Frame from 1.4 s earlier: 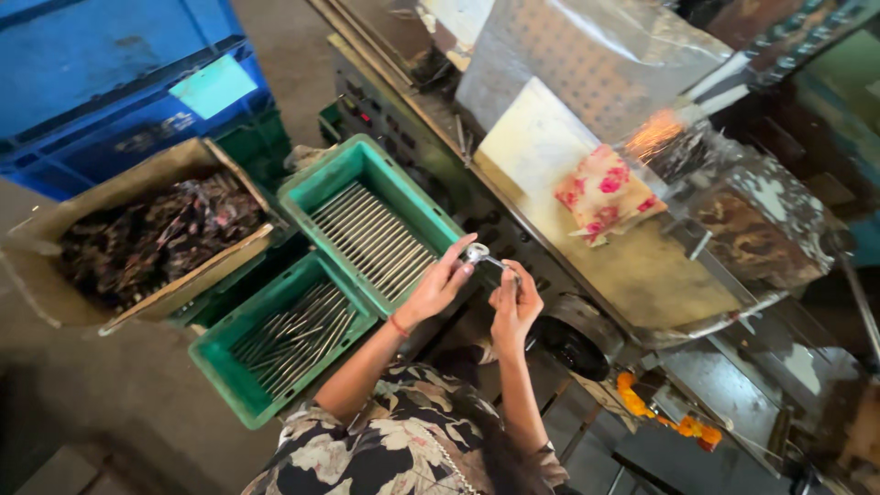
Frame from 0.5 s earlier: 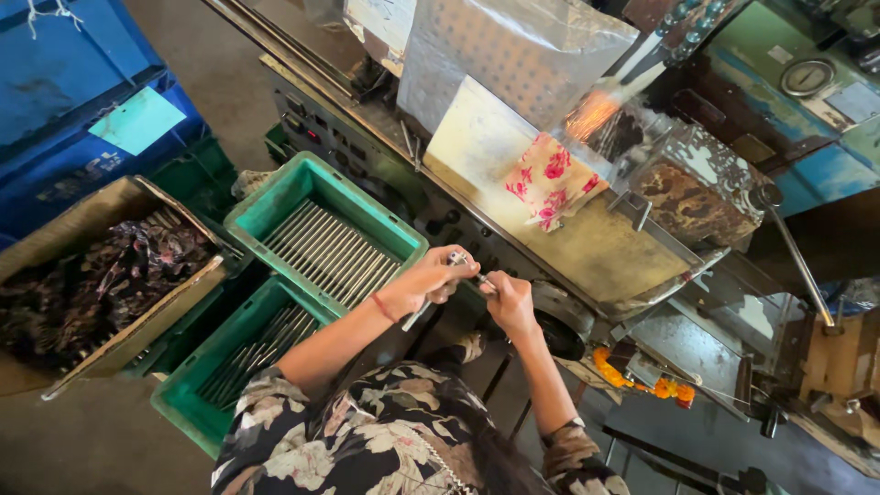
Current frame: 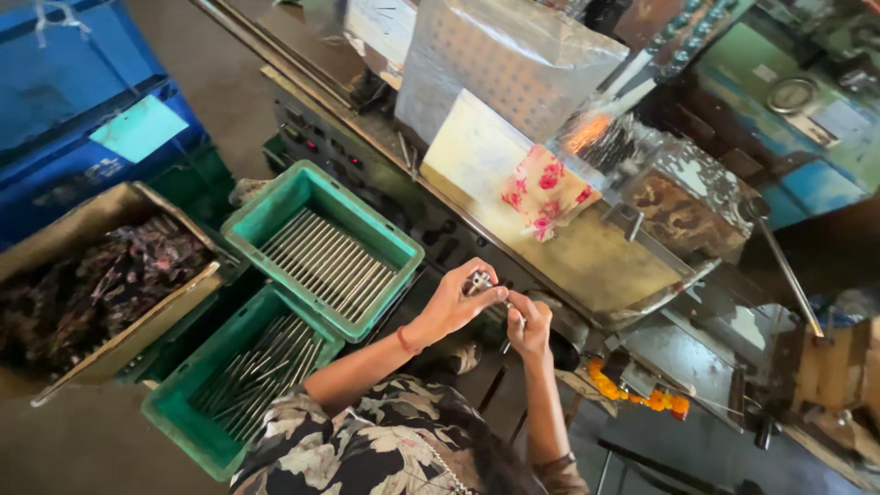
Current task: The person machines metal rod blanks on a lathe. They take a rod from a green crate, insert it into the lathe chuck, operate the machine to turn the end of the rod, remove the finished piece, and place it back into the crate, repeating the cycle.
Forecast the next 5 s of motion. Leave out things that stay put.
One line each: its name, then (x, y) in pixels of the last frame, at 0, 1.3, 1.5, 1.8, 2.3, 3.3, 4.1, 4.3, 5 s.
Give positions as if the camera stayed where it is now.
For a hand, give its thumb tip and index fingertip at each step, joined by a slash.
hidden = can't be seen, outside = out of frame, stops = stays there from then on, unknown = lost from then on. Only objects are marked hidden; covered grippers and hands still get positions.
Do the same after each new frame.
steel rod: (470, 289) (444, 312) (433, 256) (520, 198) (612, 142) (609, 133) (621, 115) (606, 113) (616, 104)
steel rod: hidden hidden hidden hidden hidden (610, 114) (631, 114) (618, 113) (608, 108)
metal ring clamp (lathe dog): (480, 281) (473, 268) (442, 248) (533, 187) (565, 152) (613, 101) (619, 86) (602, 89) (610, 83)
metal ring clamp (lathe dog): hidden hidden hidden hidden hidden (597, 94) (621, 91) (605, 93) (595, 90)
small metal key wrench: (512, 330) (507, 296) (563, 281) hidden hidden hidden hidden hidden hidden
long steel tailstock lever: (789, 275) (789, 275) (789, 275) (789, 275) (788, 257) (779, 267) (790, 264) (791, 263) (797, 270)
left hand: (503, 294)/(493, 287) (481, 271)/(476, 273) (451, 255)/(442, 244) (540, 207)/(535, 198) (642, 97)/(626, 104) (622, 98)/(611, 92) (643, 98)/(623, 89) (630, 95)/(606, 86) (629, 79)/(611, 77)
right hand: (506, 309)/(505, 295) (495, 298)/(523, 310) (556, 279)/(579, 294) (742, 261)/(742, 277) (823, 275)/(820, 300) (821, 296)/(807, 316) (840, 289)/(821, 311) (839, 288)/(821, 310) (856, 313)/(830, 327)

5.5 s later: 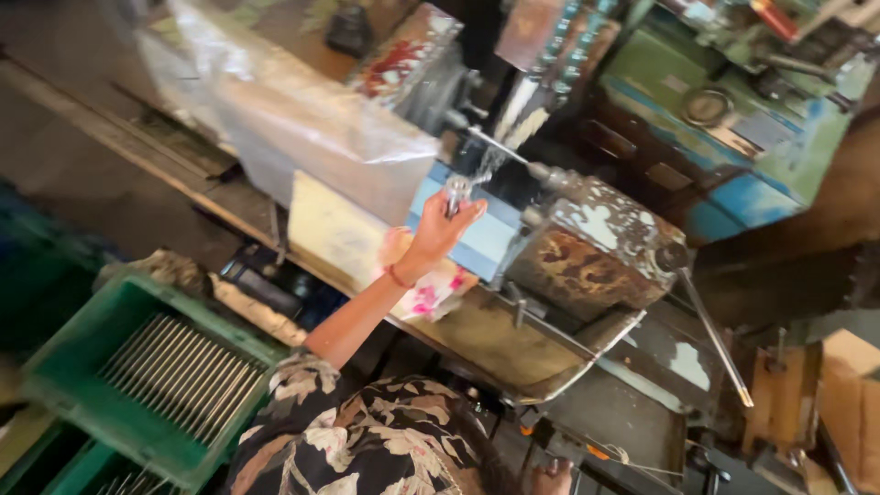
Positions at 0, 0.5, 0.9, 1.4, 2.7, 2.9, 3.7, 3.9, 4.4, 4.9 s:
steel rod: (454, 201) (258, 319) (160, 383) (114, 424) (206, 422) stops
steel rod: hidden hidden hidden hidden hidden outside (160, 438) (177, 469) (168, 475) outside
metal ring clamp (lathe dog): (458, 184) (263, 314) (164, 377) (118, 420) (304, 410) (304, 418) (185, 407) (192, 413) (215, 432) (205, 419)
left hand: (483, 205)/(466, 213) (283, 314)/(265, 316) (189, 356)/(191, 383) (143, 386)/(140, 419) (165, 492)/(157, 494) (167, 482)/(162, 486) (170, 439)/(167, 411) (182, 437)/(191, 398) (190, 466)/(183, 440) (209, 446)/(206, 441)
right hand: (573, 437)/(568, 440) (425, 340)/(430, 335) (235, 356)/(232, 372) (170, 397)/(159, 400) (325, 424)/(334, 420) (326, 433)/(333, 427) (225, 414)/(225, 400) (233, 428)/(235, 412) (287, 418)/(277, 416) (272, 422)/(278, 416)

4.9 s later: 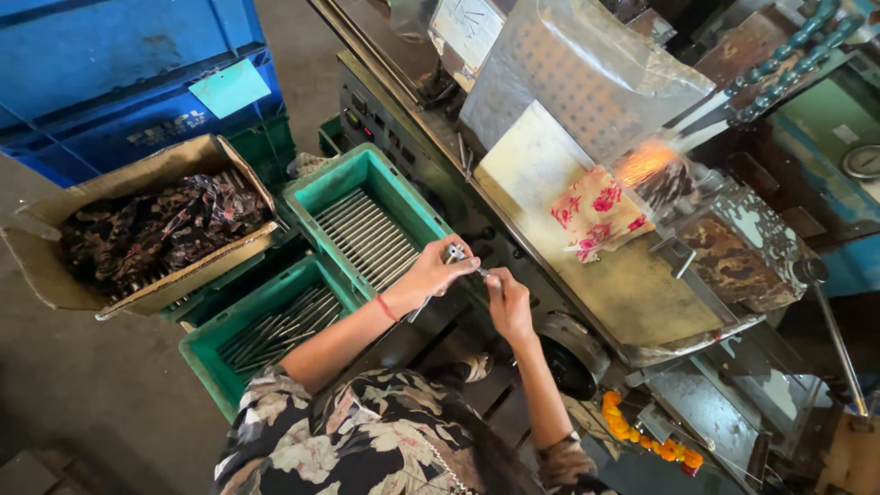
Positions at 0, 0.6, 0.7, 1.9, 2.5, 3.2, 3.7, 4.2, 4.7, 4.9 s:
steel rod: (429, 292) (468, 279) (476, 278) (460, 317) (360, 291) (615, 218) (671, 180) (668, 178) stops
metal ring clamp (lathe dog): (455, 253) (474, 274) (482, 272) (481, 272) (351, 256) (655, 196) hidden hidden hidden hidden
small metal key wrench: (487, 275) (508, 310) (519, 314) (508, 305) (532, 357) hidden hidden hidden hidden hidden
left hand: (476, 262)/(466, 263) (500, 286)/(488, 281) (506, 288)/(496, 283) (497, 277)/(492, 282) (350, 245)/(346, 266) (675, 191)/(668, 194) (708, 132)/(695, 140) (699, 128)/(686, 132) (700, 129)/(688, 125) (693, 137)/(680, 127)
right hand: (490, 278)/(491, 278) (501, 303)/(503, 290) (508, 304)/(505, 291) (498, 309)/(497, 331) (521, 340)/(520, 349) (791, 310)/(789, 313) outside/(865, 380) outside/(858, 391) stops

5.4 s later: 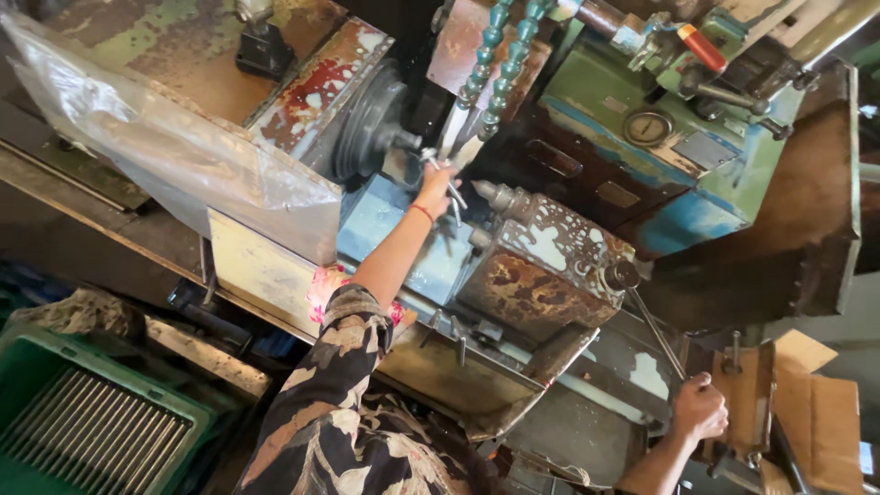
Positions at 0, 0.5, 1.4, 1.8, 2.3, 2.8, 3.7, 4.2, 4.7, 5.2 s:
steel rod: (443, 179) (460, 168) (432, 166) (448, 170) (272, 305) (124, 412) (90, 482) outside (74, 442) (57, 448)
steel rod: (451, 199) (471, 169) (444, 165) (448, 170) (448, 170) (448, 170) hidden hidden hidden hidden
metal ring clamp (lathe dog): (428, 157) (438, 142) (406, 152) (429, 130) (274, 297) (125, 384) (75, 477) outside (18, 451) (69, 436)
metal ring clamp (lathe dog): (439, 168) (451, 145) (417, 150) (411, 149) (411, 149) hidden hidden hidden hidden hidden
long steel tailstock lever: (657, 334) (660, 331) (655, 333) (658, 355) stops
small metal snap gauge: hidden hidden hidden hidden hidden (478, 315) (124, 477) (145, 486) (320, 430) hidden
left hand: (464, 156)/(450, 151) (475, 149)/(455, 137) (432, 144)/(420, 148) (454, 135)/(448, 143) (300, 296)/(292, 320) (97, 376)/(122, 405) (43, 449)/(31, 465) (1, 492)/outside outside (79, 441)/(68, 436)
right hand: (713, 365)/(702, 386) (715, 365)/(703, 382) (692, 365)/(691, 380) (601, 458)/(579, 450) (559, 455)/(552, 461) (455, 308)/(470, 323) (108, 477)/(127, 468) (138, 483)/(157, 476) (334, 437)/(333, 437) (416, 361)/(423, 355)

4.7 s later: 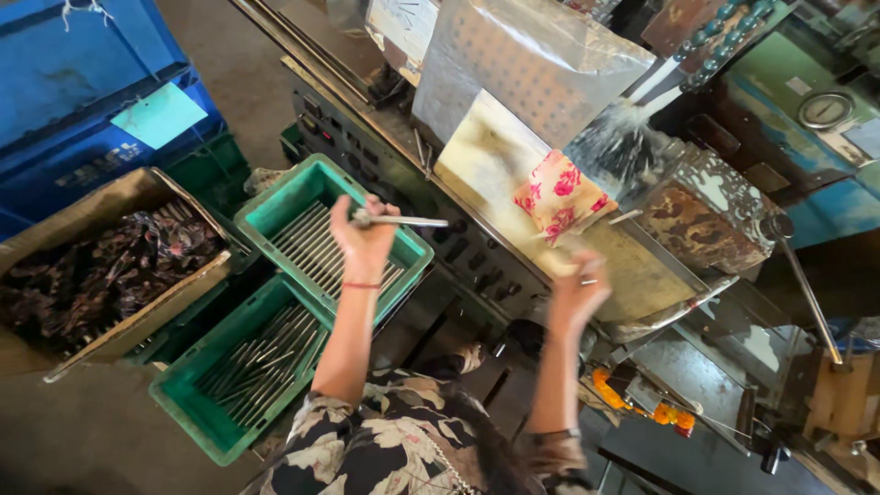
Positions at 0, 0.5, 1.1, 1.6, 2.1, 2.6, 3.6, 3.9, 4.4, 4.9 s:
steel rod: (401, 220) (389, 222) (382, 267) (354, 242) (385, 273) (380, 287) stops
steel rod: hidden hidden hidden hidden hidden (272, 380) (277, 335) (367, 279) (422, 272) (440, 303)
metal ring clamp (lathe dog): (362, 219) (392, 218) (379, 265) (350, 241) (439, 203) (481, 280) (447, 289) (425, 267) (443, 259) (456, 299)
left hand: (364, 196)/(363, 204) (408, 218)/(393, 218) (405, 251)/(378, 259) (366, 222)/(362, 248) (399, 262)/(391, 261) (303, 359)/(291, 370) (258, 338)/(253, 338) (376, 281)/(375, 281) (441, 273)/(441, 247) (464, 313)/(462, 297)
right hand: (582, 258)/(572, 263) (634, 231)/(639, 229) (420, 248)/(412, 260) (389, 242)/(390, 235) (472, 226)/(473, 223) (507, 293)/(507, 291) (473, 302)/(472, 296) (452, 280)/(452, 272) (466, 283)/(467, 272) (485, 291)/(483, 316)

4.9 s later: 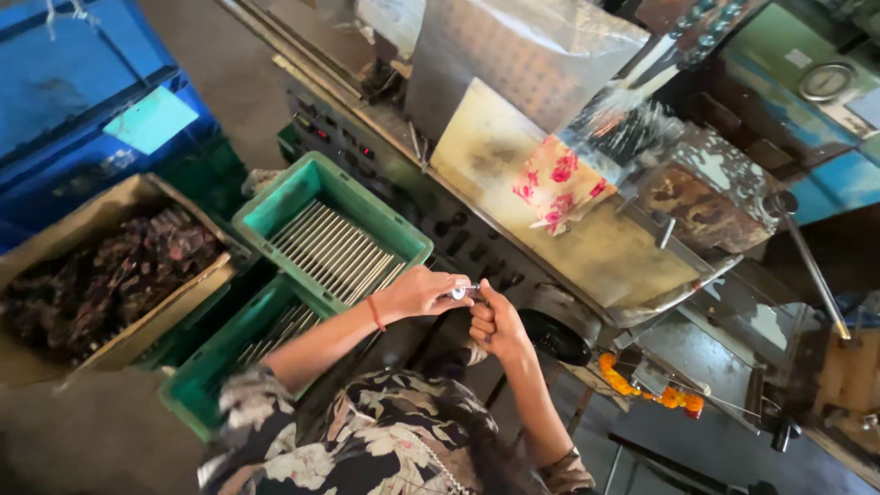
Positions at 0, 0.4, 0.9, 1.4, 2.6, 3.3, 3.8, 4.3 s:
steel rod: hidden hidden hidden hidden (649, 86) (639, 102) (632, 94) (635, 90)
steel rod: (443, 293) (445, 309) (462, 299) (476, 294) (655, 153) (640, 118) (645, 92) (647, 90)
metal ring clamp (lathe dog): (459, 289) (474, 270) (487, 268) (502, 267) (657, 129) (628, 92) (621, 78) (620, 77)
small metal key wrench: hidden (497, 288) (520, 314) (528, 311) hidden hidden hidden hidden
left hand: (467, 302)/(465, 285) (491, 278)/(484, 278) (510, 278)/(501, 275) (524, 282)/(516, 276) (685, 117)/(673, 124) (649, 91)/(638, 81) (648, 80)/(631, 72) (646, 77)/(623, 66)
right hand: (488, 279)/(487, 304) (500, 285)/(500, 279) (511, 293)/(517, 286) (525, 305)/(518, 305) (812, 241)/(810, 243) (857, 300)/(840, 324) (877, 298)/(850, 317) (851, 309)/(835, 328)

